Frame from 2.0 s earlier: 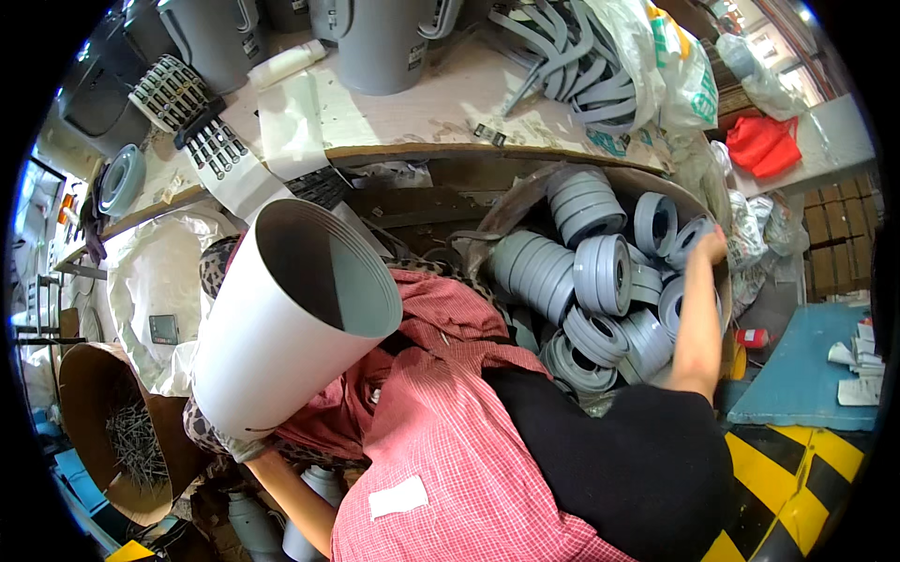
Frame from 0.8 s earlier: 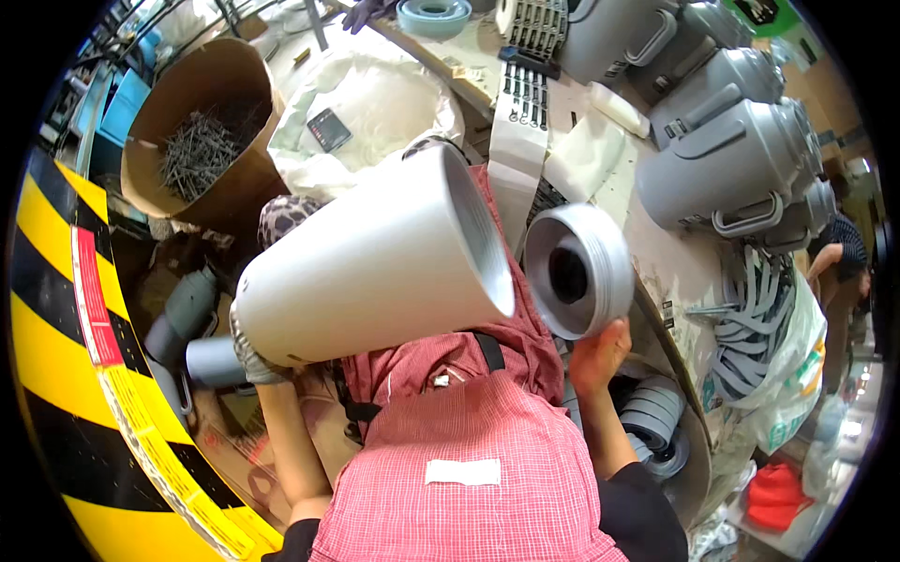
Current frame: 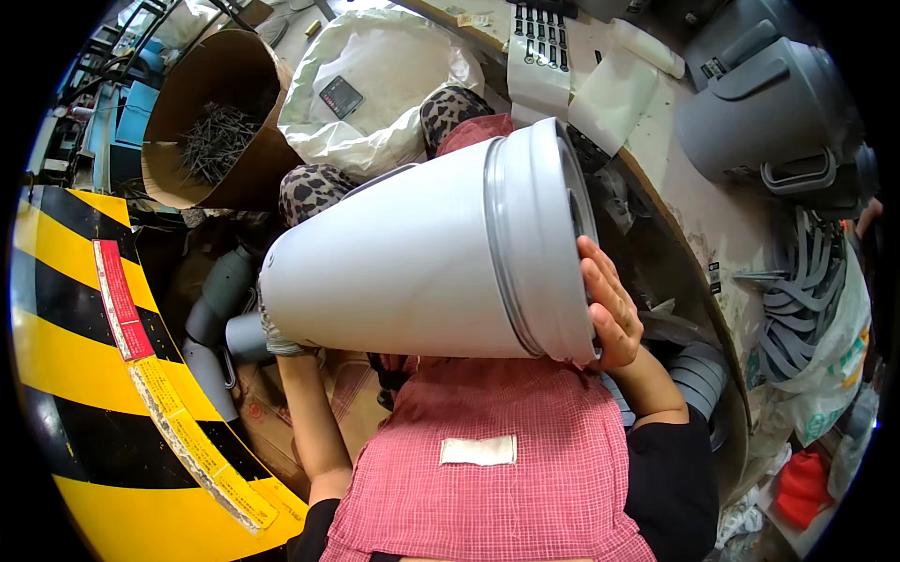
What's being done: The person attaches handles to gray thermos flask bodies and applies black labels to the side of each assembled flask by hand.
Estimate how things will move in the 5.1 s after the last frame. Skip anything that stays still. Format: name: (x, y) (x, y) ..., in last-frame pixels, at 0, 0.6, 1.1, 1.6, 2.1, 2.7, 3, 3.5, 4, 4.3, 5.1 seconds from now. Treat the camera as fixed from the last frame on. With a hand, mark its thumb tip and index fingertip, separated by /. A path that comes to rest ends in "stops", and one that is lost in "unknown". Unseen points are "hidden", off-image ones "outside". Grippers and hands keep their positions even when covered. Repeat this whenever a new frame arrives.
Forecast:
gray thermos flask body: (401, 267) (316, 306) (352, 297) (398, 287) (318, 285) (338, 297) (345, 307) (418, 316) (449, 312) (441, 328) (453, 143)
round gray base cap: (548, 239) (463, 278) (488, 271) hidden hidden hidden hidden hidden hidden hidden (492, 339)
gray U-shaped carry handle: hidden hidden hidden (413, 347) (306, 259) (343, 73) (344, 116) (384, 133) (407, 124) (412, 96) (381, 283)
left hand: (284, 280)/(286, 269) (146, 339)/(144, 300) (198, 369)/(177, 248) (483, 334)/(487, 320) (389, 325)/(355, 265) (381, 375)/(240, 312) (326, 368)/(298, 340) (324, 274)/(327, 251) (334, 259)/(350, 230) (317, 278)/(321, 196) (341, 214)/(337, 186)
right hand: (571, 351)/(582, 298) (567, 247)/(549, 240) (633, 302)/(634, 284) (529, 376)/(521, 377) (435, 238)/(413, 250) (454, 188)/(483, 85) (459, 186)/(458, 102) (510, 200)/(508, 114) (510, 196)/(516, 114) (534, 208)/(563, 113) (580, 147)/(557, 130)

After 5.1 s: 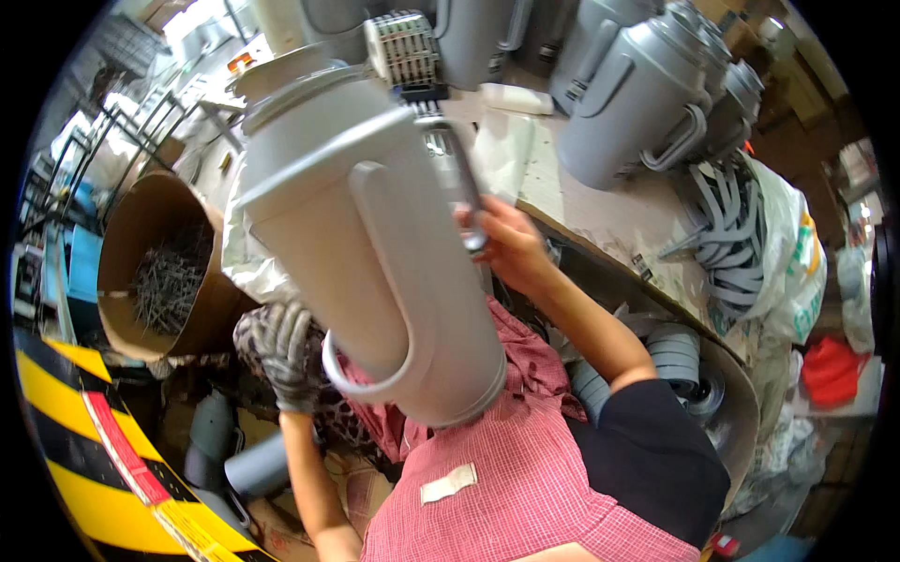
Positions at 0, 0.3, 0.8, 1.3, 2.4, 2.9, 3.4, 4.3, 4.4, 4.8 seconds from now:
gray thermos flask body: (380, 253) (647, 160) (620, 135) (595, 154) stops
gray thermos flask body: (260, 466) (260, 466) (260, 466) (260, 466) (265, 472) (257, 420) (222, 384) (256, 364) (297, 347) (303, 345)
round gray base cap: (467, 400) (553, 256) hidden hidden hidden hidden hidden hidden hidden hidden
gray U-shaped carry handle: (359, 386) (573, 184) (576, 96) (574, 104) stops
left hand: (304, 338)/(293, 314) (339, 350)/(334, 331) (330, 385)/(326, 374) (337, 429)/(339, 426) (294, 468)/(250, 468) (263, 434)/(255, 409) (197, 374)/(178, 355) (279, 400)/(224, 365) (351, 396)/(281, 339) (355, 413)/(257, 323)
right hand: (480, 219)/(459, 211) (658, 257)/(684, 239) (589, 180)/(645, 175) (445, 276)/(440, 269) (304, 438)/(264, 440) (303, 458)/(287, 462) (270, 423)/(251, 404) (344, 181)/(346, 183) (345, 177)/(346, 178) (329, 208)/(303, 202)

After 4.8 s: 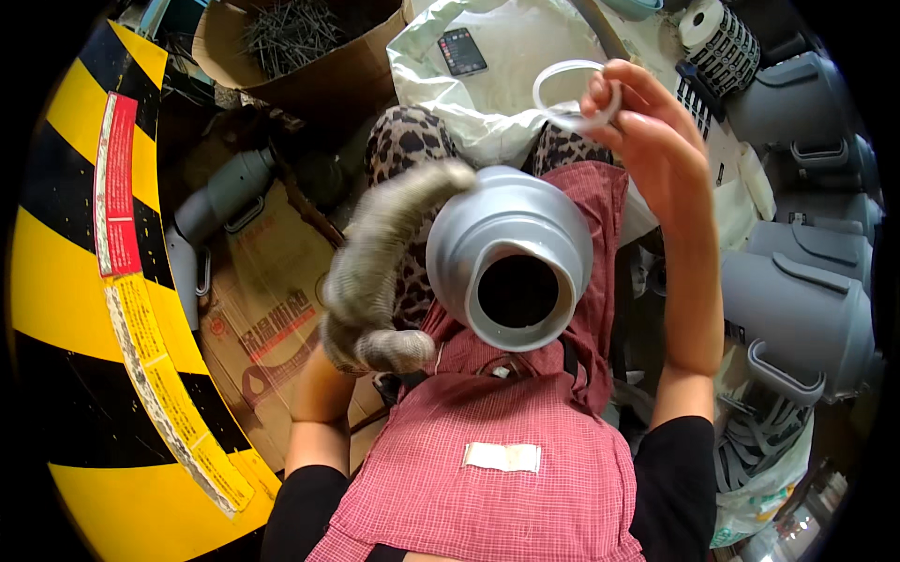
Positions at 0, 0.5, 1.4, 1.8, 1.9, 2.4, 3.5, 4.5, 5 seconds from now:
gray thermos flask body: (509, 253) (529, 269) (536, 255) (536, 254) (537, 253) (538, 251) (452, 223) (499, 246) (499, 246)
translucent white sealing ring: (577, 94) (540, 290) (554, 259) (557, 266) (554, 269) (559, 268) hidden hidden hidden
strip of black barcode labels: (734, 211) (734, 211) (734, 211) (734, 211) (734, 211) (734, 211) (734, 211) (720, 216) (712, 222)
left hand: (487, 364)/(473, 173) (525, 309)/(523, 272) (562, 302)/(540, 227) (531, 303)/(525, 259) (528, 303)/(526, 265) (547, 310)/(545, 258) (475, 282)/(451, 243) (674, 254)/(694, 238) (665, 268)/(691, 254)
right hand: (626, 125)/(593, 83) (565, 273)/(544, 240) (577, 269)/(580, 269) (570, 299)/(570, 289) (564, 304)/(564, 292) (570, 305)/(569, 291) (683, 270)/(692, 232) (743, 202)/(751, 180) (733, 200)/(733, 167)

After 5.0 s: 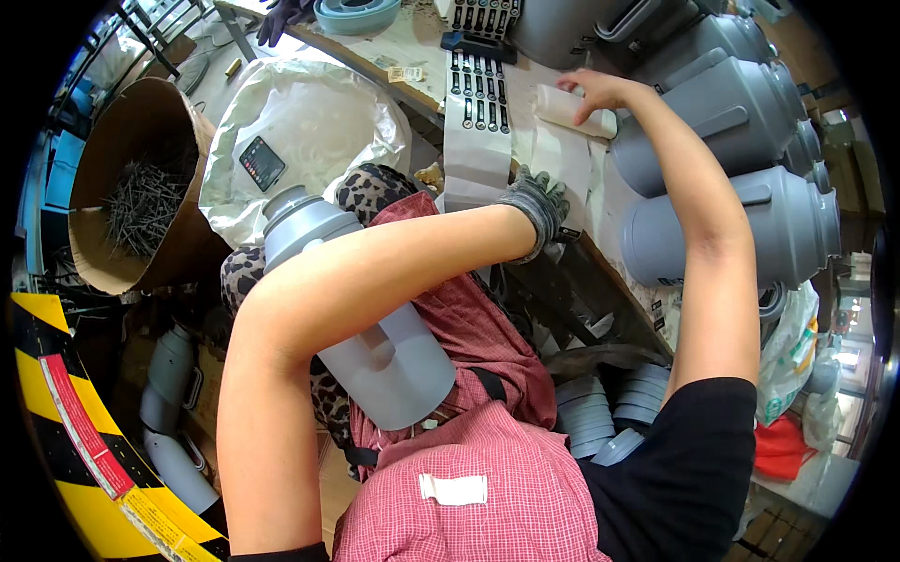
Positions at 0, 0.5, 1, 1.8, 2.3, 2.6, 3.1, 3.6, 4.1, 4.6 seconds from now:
gray thermos flask body: (368, 323) (368, 323) (368, 323) (354, 323) (350, 313) (343, 309) (353, 304) (358, 313) (358, 302) (360, 294)
strip of black barcode labels: (562, 162) (551, 150) (551, 132) (536, 172) (553, 188) (537, 166) (535, 174) (530, 195) stops
black barcode sticker: hidden hidden hidden hidden hidden hidden hidden hidden (426, 379) (421, 360)
left hand: (540, 236)/(561, 204) (533, 232)/(558, 198) (566, 242)/(580, 209) (255, 217)/(258, 208) (260, 184)/(266, 179) (253, 186)/(258, 183) (275, 175)/(283, 173) (284, 337)/(267, 313) (405, 383)/(375, 363) (410, 382)/(424, 361)
right hand: (577, 124)/(562, 92) (554, 131)/(552, 103) (565, 85)/(555, 57) (518, 245)/(522, 245) (580, 142)/(600, 121) (563, 134)/(578, 116) (571, 138)/(575, 121) (582, 163)/(586, 152) (428, 358)/(420, 336) (421, 324)/(424, 299)

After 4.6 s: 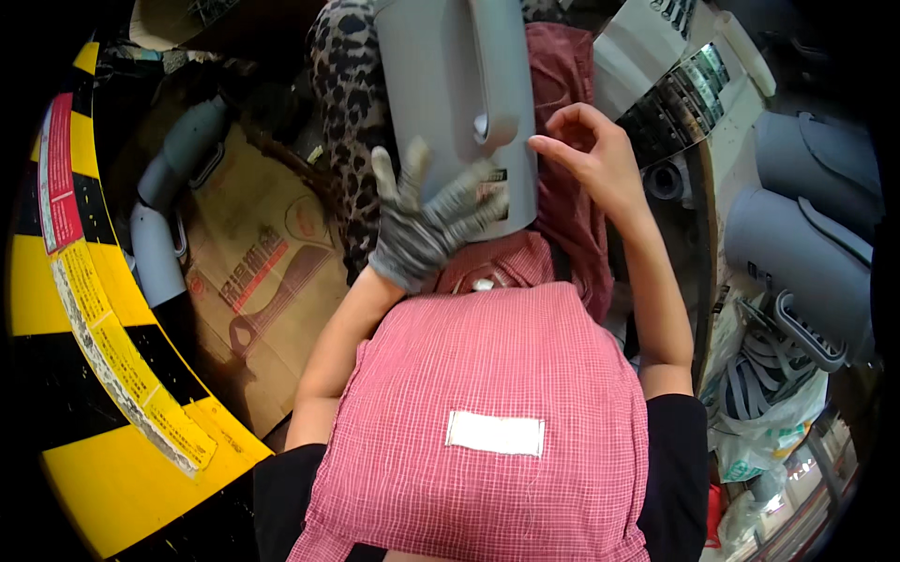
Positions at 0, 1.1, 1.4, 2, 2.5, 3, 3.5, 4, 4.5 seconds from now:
gray thermos flask body: (457, 98) (455, 119) (468, 111) (465, 99) (469, 102) (477, 104) (475, 106) (433, 127) (400, 53)
narrow black logo sticker: hidden (660, 13) (661, 15) (463, 40) (461, 33) (460, 34) (458, 36) (346, 71) (270, 29)
left hand: (467, 214)/(498, 196) outside outside (397, 26)/(439, 44) (429, 28)/(425, 36) (414, 46)/(400, 61) (387, 2)/outside outside outside
right hand: (525, 148)/(537, 127) (654, 3)/outside (658, 2)/outside (486, 30)/(492, 29) (473, 25)/(488, 25) (481, 28)/(501, 27) (594, 136)/(602, 113) (555, 384)/(578, 356) (631, 404)/(652, 406)

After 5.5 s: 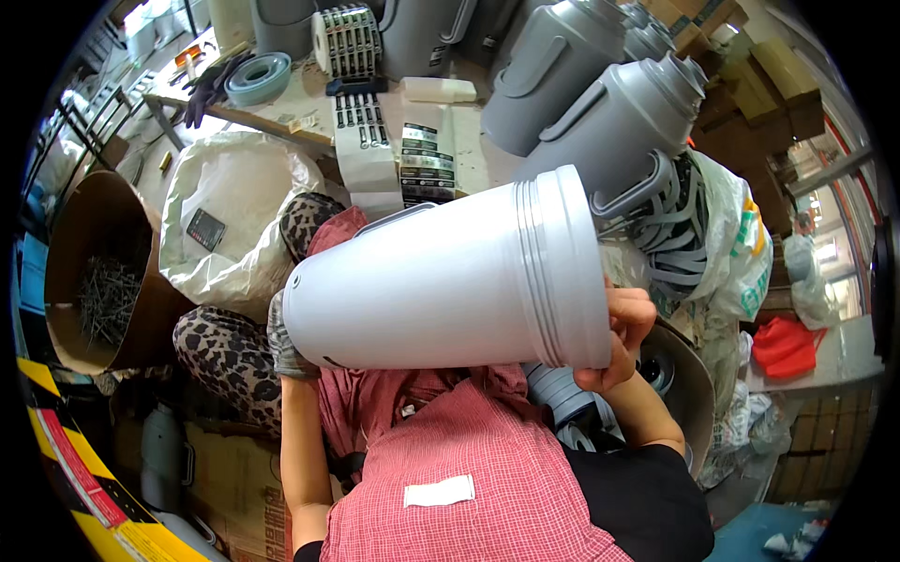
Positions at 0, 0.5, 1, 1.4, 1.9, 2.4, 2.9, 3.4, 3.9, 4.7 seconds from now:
gray thermos flask body: (429, 281) (365, 294) (322, 344) (296, 357) (288, 358) (288, 381) (321, 389) (356, 393) (413, 378) (395, 377)
round gray base cap: (574, 267) (518, 227) (444, 339) (431, 336) (401, 312) (367, 292) hidden hidden hidden hidden
gray U-shaped carry handle: hidden hidden hidden (682, 178) (729, 119) (754, 153) (286, 170) (260, 239) (261, 270) (267, 277)
narrow black logo sticker: (335, 361) (283, 372) hidden hidden hidden hidden hidden hidden hidden hidden
left hand: (302, 307)/(304, 291) (201, 349)/(186, 335) (121, 356)/(114, 289) (138, 412)/(133, 325) (212, 447)/(126, 368) (306, 466)/(194, 428) (383, 443)/(270, 427) (241, 404)/(221, 407) (288, 387)/(283, 354) (276, 378)/(272, 349)
right hand: (569, 377)/(579, 325) (528, 248)/(510, 230) (641, 240)/(636, 224) (703, 192)/(704, 182) (744, 163)/(749, 163) (786, 181)/(783, 184) (391, 203)/(369, 147) (363, 239)/(341, 200) (380, 272)/(364, 210) (385, 286)/(368, 232)

